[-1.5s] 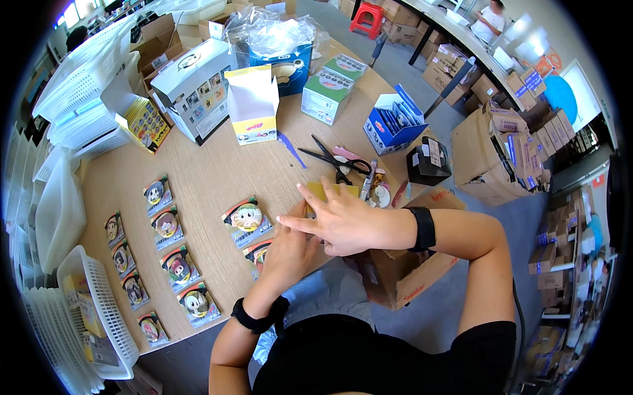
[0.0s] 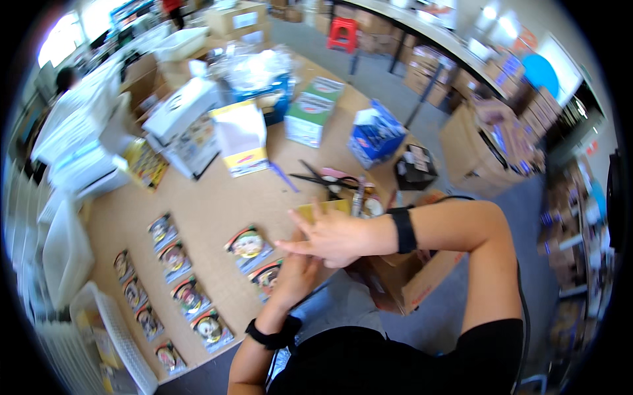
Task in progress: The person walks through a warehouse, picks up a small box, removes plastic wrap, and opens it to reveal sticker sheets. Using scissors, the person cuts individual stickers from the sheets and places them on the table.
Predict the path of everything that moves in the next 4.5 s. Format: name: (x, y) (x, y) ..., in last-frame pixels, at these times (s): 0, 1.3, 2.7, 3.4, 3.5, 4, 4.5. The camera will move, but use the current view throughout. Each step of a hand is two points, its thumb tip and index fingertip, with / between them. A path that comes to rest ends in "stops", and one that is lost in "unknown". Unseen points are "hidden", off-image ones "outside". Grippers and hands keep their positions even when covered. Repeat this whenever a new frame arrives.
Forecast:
yellow display box of packets: (322, 212) (327, 227) (327, 231) (242, 199) (224, 196) (209, 186) (217, 182)
left hand: (319, 256)/(305, 223) (322, 255)/(301, 218) (320, 261)/(298, 238) (230, 223)/(220, 203) (210, 219)/(202, 200) (199, 205)/(191, 190) (200, 202)/(192, 186)
right hand: (329, 253)/(282, 245) (349, 243)/(323, 215) (333, 181)/(341, 167) (247, 152)/(255, 156) (224, 153)/(233, 157) (217, 183)/(218, 167) (254, 164)/(248, 162)

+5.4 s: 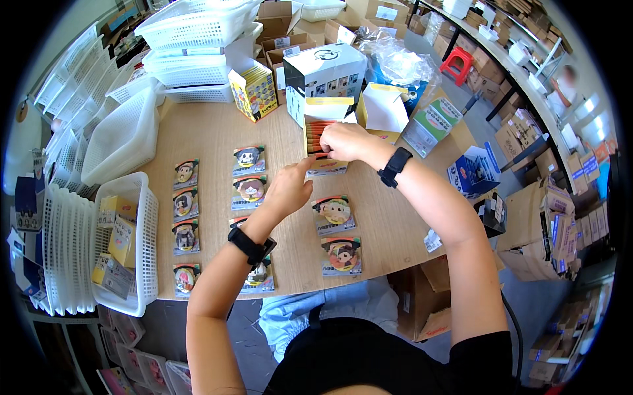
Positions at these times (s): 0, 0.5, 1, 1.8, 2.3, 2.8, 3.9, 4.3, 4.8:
black scissors: hidden hidden (417, 187) (436, 214) (331, 296) (321, 313) (254, 300) (259, 312) (271, 308)
cartoon-face foil packet: hidden (339, 147) (313, 255) (293, 278) (277, 306) (282, 320) (216, 302) (222, 319) (232, 307)
left hand: (308, 182)/(312, 158) (323, 199)/(295, 156) (312, 272)/(311, 255) (293, 277)/(292, 266) (277, 306)/(278, 298) (282, 325)/(281, 314) (216, 306)/(219, 294) (221, 322)/(223, 309) (234, 313)/(235, 301)
right hand: (333, 149)/(333, 150) (358, 138)/(361, 138) (415, 191)/(416, 180) (428, 238)/(427, 223) (349, 318)/(329, 305) (343, 327)/(325, 312) (277, 314)/(264, 300) (279, 330)/(263, 311) (295, 324)/(278, 303)

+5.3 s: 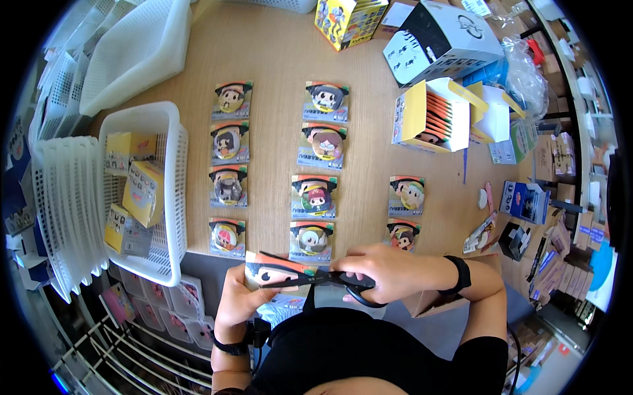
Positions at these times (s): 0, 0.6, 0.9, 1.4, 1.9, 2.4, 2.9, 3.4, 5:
black scissors: (324, 277) (316, 292) (289, 298) (283, 291) (298, 293) (320, 307) (326, 294) (317, 291) (291, 320)
cartoon-face foil packet: (280, 276) (275, 290) (252, 299) (240, 286) (256, 291) (277, 314) (282, 293) (276, 293) (260, 332)
left hand: (281, 288)/(281, 263) (275, 300)/(279, 274) (253, 307)/(253, 285) (242, 298)/(243, 276) (256, 299)/(258, 275) (279, 321)/(279, 300) (284, 303)/(287, 285) (276, 303)/(276, 282) (262, 339)/(261, 317)
right hand: (357, 293)/(337, 271) (334, 313)/(326, 289) (305, 326)/(300, 297) (298, 321)/(292, 290) (312, 324)/(308, 290) (333, 327)/(324, 305) (347, 309)/(332, 288) (341, 304)/(327, 285) (314, 338)/(313, 325)

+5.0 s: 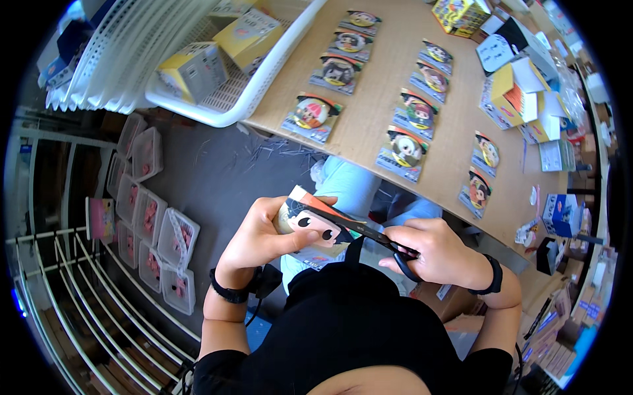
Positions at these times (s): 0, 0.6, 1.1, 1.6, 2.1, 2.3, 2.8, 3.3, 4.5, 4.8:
black scissors: (361, 230) (329, 214) (325, 213) (312, 221) (309, 227) (306, 227) (332, 222) (518, 210) (525, 180) (525, 180)
cartoon-face foil packet: (318, 226) (298, 225) (310, 229) (297, 237) (292, 245) (289, 249) (252, 237) (343, 193) (397, 217) (391, 219)
left hand: (320, 236)/(329, 205) (294, 227)/(295, 217) (307, 235)/(310, 224) (294, 244)/(297, 233) (286, 251)/(293, 236) (284, 254)/(292, 238) (244, 238)/(262, 224) (325, 206)/(383, 176) (398, 241)/(433, 204) (391, 244)/(419, 208)
right hand: (384, 266)/(389, 244) (350, 242)/(351, 220) (346, 243)/(347, 221) (330, 250)/(331, 228) (325, 255)/(323, 236) (322, 252)/(320, 234) (344, 255)/(354, 224) (503, 220)/(515, 232) (441, 218)/(447, 204) (417, 211)/(416, 203)

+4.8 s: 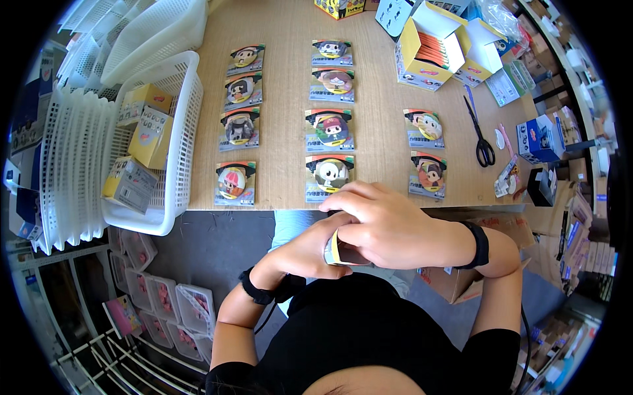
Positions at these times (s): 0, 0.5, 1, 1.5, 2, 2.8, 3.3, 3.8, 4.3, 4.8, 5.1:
yellow display box of packets: (428, 52) (428, 52) (428, 52) (428, 52) (428, 52) (427, 50) (456, 68) (467, 80) (460, 57) stops
cartoon-face foil packet: (343, 248) (338, 242) (333, 238) (333, 194) (377, 87) (373, 86) (373, 86) (373, 86) (373, 86) (374, 90) (369, 91)
left hand: (345, 277)/(364, 229) (339, 276)/(368, 229) (335, 266)/(368, 219) (332, 228)/(343, 191) (300, 223)/(313, 192) (289, 228)/(302, 204) (286, 228)/(297, 208) (284, 226)/(294, 207) (277, 232)/(285, 214) unknown
right hand: (355, 241)/(348, 236) (356, 204)/(349, 197) (356, 206)/(344, 195) (362, 181)/(356, 167) (394, 78)/(394, 79) (408, 71)/(420, 72) (451, 88)/(460, 89) (465, 99)/(474, 99) (447, 74)/(461, 67) (373, 106)/(367, 79) (374, 109)/(367, 81)

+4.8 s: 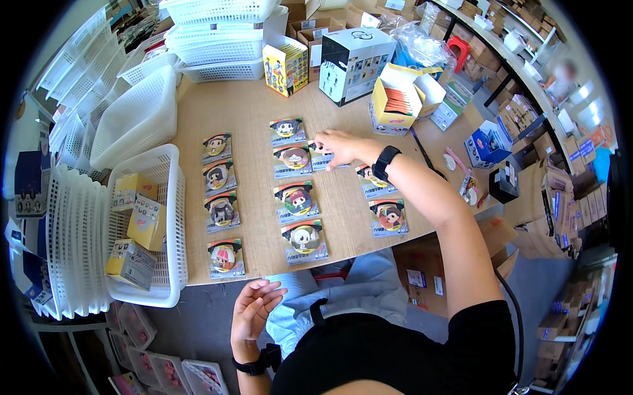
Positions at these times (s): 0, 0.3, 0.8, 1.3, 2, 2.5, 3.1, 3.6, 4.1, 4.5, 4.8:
black scissors: (425, 155) (425, 155) (425, 155) (425, 155) (425, 155) (432, 171) (435, 225) (392, 276) (376, 290) (375, 291) (372, 293)
cartoon-face foil packet: hidden hidden hidden (389, 108) (352, 254) (313, 253) (318, 279) (323, 285) (333, 293) (329, 297) (330, 298)
right hand: (328, 170)/(319, 146) (330, 172)/(319, 149) (402, 105)/(398, 103) (400, 102)/(396, 100) (380, 223)/(379, 219) (438, 182)/(440, 171) (434, 253)/(431, 236) (403, 302)/(398, 277) (395, 322)/(384, 288) (395, 326)/(383, 293) (393, 326)/(382, 292)

